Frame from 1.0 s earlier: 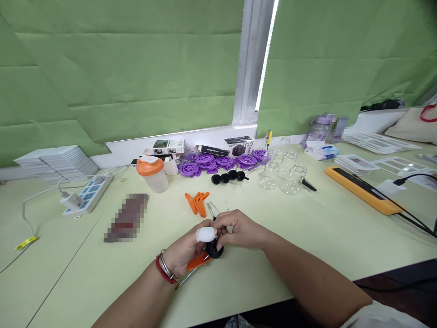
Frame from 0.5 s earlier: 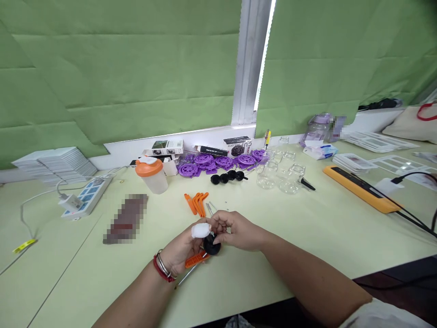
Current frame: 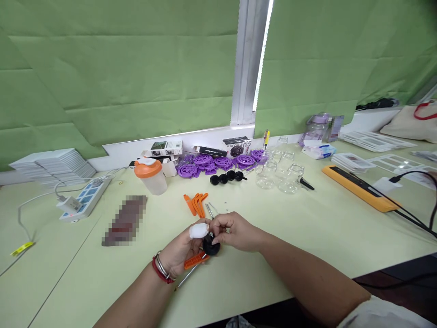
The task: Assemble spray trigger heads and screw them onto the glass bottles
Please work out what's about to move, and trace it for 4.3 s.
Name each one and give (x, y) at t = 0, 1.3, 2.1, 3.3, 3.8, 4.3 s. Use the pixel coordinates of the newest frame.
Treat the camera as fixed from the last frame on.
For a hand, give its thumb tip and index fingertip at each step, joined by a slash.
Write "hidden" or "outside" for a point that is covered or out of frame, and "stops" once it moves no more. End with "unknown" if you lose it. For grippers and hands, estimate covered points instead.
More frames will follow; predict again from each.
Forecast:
assembled black spray head with orange trigger: (210, 245) (209, 246) (201, 215) (201, 186) stops
black pump head with stem: (239, 176) (239, 176) (239, 176) (239, 176) (257, 155) (324, 188)
left hand: (208, 227)/(214, 228) (206, 225)/(218, 229) (220, 250)/(202, 203) (201, 219)/(190, 197) (199, 219)/(188, 196) (199, 215)/(187, 197)
right hand: (214, 242)/(216, 235) (211, 243)/(214, 234) (204, 229)/(211, 241) (242, 176)/(244, 178) (267, 163)/(262, 161) (333, 192)/(329, 192)

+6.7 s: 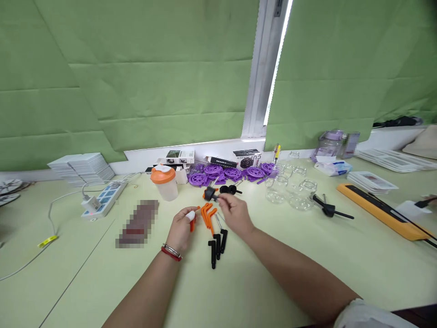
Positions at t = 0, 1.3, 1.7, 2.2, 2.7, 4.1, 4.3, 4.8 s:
black pump head with stem: (210, 194) (202, 222) (205, 225) (207, 231) (210, 237) (198, 219) (200, 220) (212, 231)
orange trigger lever: (193, 221) (230, 205) (220, 213) (218, 220) (216, 227) (204, 214) (206, 215) (217, 224)
left hand: (195, 210)/(198, 210) (208, 229)/(209, 216) (210, 235)/(214, 218) (215, 240)/(217, 222) (206, 219)/(217, 220) (194, 208)/(199, 208) (196, 209)/(203, 209) (209, 217)/(219, 218)
right hand: (222, 199)/(217, 197) (238, 215)/(232, 206) (234, 224)/(226, 219) (234, 230)/(225, 224) (231, 229)/(223, 225) (233, 219)/(232, 220) (235, 210)/(232, 211) (226, 220)/(216, 224)

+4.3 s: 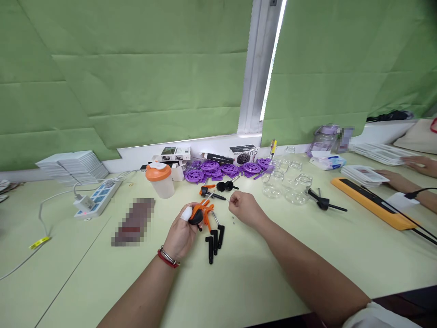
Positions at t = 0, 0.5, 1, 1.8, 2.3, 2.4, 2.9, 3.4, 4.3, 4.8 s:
black pump head with stem: (196, 217) (208, 227) (214, 240) (216, 239) (216, 236) (216, 235) (211, 226) (213, 227) (199, 214) (201, 216)
orange trigger lever: (202, 211) (213, 220) (222, 231) (220, 229) (216, 230) (215, 229) (221, 221) (215, 213) (206, 201) (208, 205)
black nozzle with metal rod: (221, 236) (221, 236) (221, 236) (221, 236) (221, 236) (221, 236) (221, 236) (221, 236) (226, 229) (222, 226)
left hand: (192, 206)/(199, 206) (205, 213)/(215, 215) (213, 223)/(224, 229) (216, 229)/(224, 231) (214, 224)/(221, 227) (213, 223)/(219, 226) (208, 215)/(216, 219) (217, 225)/(220, 225) (197, 207)/(201, 211) (200, 207)/(206, 212)
right hand: (231, 206)/(229, 207) (222, 216)/(212, 221) (219, 215)/(211, 220) (212, 215)/(215, 212) (211, 220)/(213, 220) (210, 221)/(211, 223) (216, 233)/(207, 223) (218, 223)/(205, 223) (229, 233)/(233, 234) (226, 230)/(228, 230)

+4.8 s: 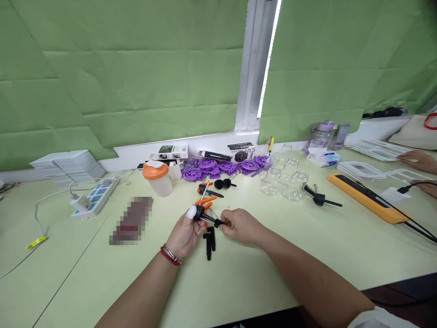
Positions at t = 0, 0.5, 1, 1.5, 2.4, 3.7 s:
black pump head with stem: (198, 213) (198, 213) (198, 213) (198, 213) (201, 211) (209, 213)
black nozzle with metal rod: (219, 222) (221, 219) (215, 220) (214, 222) (214, 224) (218, 235)
left hand: (197, 205)/(203, 209) (197, 206)/(205, 210) (201, 208)/(206, 212) (209, 221)/(207, 211) (211, 220)/(202, 198) (226, 250)/(210, 198)
right hand: (223, 226)/(225, 227) (222, 222)/(220, 223) (219, 225)/(210, 221) (218, 228)/(207, 218) (215, 229)/(204, 220) (212, 226)/(206, 222)

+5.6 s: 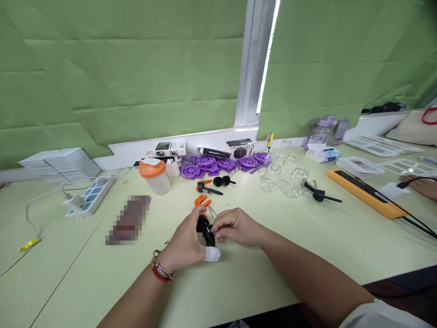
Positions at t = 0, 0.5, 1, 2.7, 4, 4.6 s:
black pump head with stem: (203, 224) (204, 230) (205, 231) (204, 232) (209, 234) (212, 230)
black nozzle with metal rod: (210, 238) (209, 244) (209, 245) (209, 247) hidden hidden
left hand: (217, 249)/(210, 211) (218, 262)/(216, 221) (218, 263)/(216, 225) (217, 267)/(217, 226) (214, 228)/(216, 225) (216, 224)/(217, 219)
right hand: (215, 235)/(213, 237) (211, 239)/(211, 246) (210, 240)/(209, 246) (209, 244)/(212, 245) (214, 234)/(211, 230) (213, 234)/(214, 225)

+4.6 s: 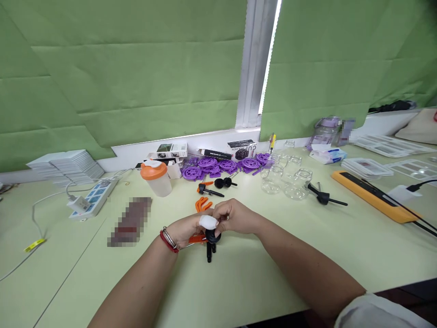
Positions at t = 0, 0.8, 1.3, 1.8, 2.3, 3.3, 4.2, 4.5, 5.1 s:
right hand: (213, 238)/(215, 229) (215, 227)/(214, 225) (219, 226)/(213, 227) (218, 228)/(213, 226) (217, 228)/(216, 228) (217, 227)/(212, 228) (215, 232)/(218, 227) stops

